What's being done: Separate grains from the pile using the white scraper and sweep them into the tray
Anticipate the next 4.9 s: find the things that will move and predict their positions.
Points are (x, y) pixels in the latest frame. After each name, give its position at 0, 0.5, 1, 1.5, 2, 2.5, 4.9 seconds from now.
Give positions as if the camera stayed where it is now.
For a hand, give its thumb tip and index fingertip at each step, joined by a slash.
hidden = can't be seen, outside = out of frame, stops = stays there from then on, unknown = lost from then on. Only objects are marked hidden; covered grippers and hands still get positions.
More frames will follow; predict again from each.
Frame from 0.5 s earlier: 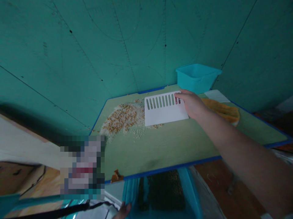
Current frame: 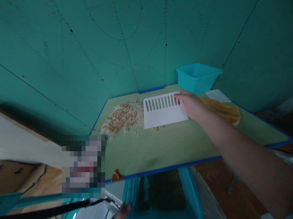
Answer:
white slotted scraper: (165, 111) (164, 113) (164, 110) (164, 113) (162, 116) (162, 118) (157, 148)
right hand: (173, 96)/(174, 97) (172, 98)/(173, 98) (172, 97)/(174, 97) (171, 98)/(172, 99) (169, 101)/(171, 101) (168, 102)/(169, 102) (166, 129)/(163, 127)

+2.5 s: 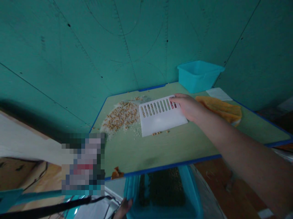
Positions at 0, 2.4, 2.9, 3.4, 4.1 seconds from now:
white slotted scraper: (162, 116) (157, 146) (156, 146) (156, 147) (151, 132)
right hand: (168, 100)/(169, 100) (166, 127)/(163, 126) (167, 127)/(163, 125) (172, 145)/(167, 139) (162, 126)/(158, 123)

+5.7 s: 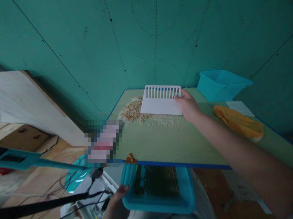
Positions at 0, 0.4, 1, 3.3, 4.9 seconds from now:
white slotted scraper: (162, 100) (173, 96) (173, 101) (168, 114) (168, 120)
teal tray with green beans: (157, 187) (160, 187) (165, 187) hidden hidden
right hand: (173, 97)/(174, 91) (185, 95)/(185, 90) (184, 98)/(184, 95) (180, 108)/(179, 105) (182, 116)/(181, 112)

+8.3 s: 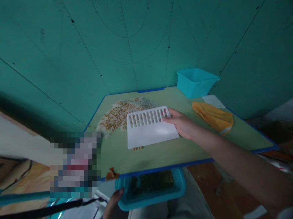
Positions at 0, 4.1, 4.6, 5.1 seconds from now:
white slotted scraper: (151, 128) (148, 112) (144, 113) (139, 118)
right hand: (162, 120)/(160, 113) (156, 110)/(161, 106) (152, 111)/(158, 107) (148, 114)/(153, 109)

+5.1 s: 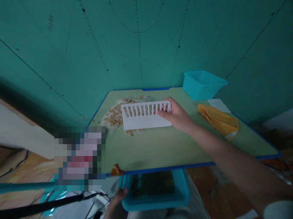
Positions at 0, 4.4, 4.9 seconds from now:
white slotted scraper: (147, 116) (156, 128) (153, 140)
left hand: (125, 186)/(127, 184) (119, 190)/(120, 186) (118, 190)/(119, 182)
right hand: (156, 112)/(161, 108) (163, 119)/(162, 113) (162, 131)/(160, 125)

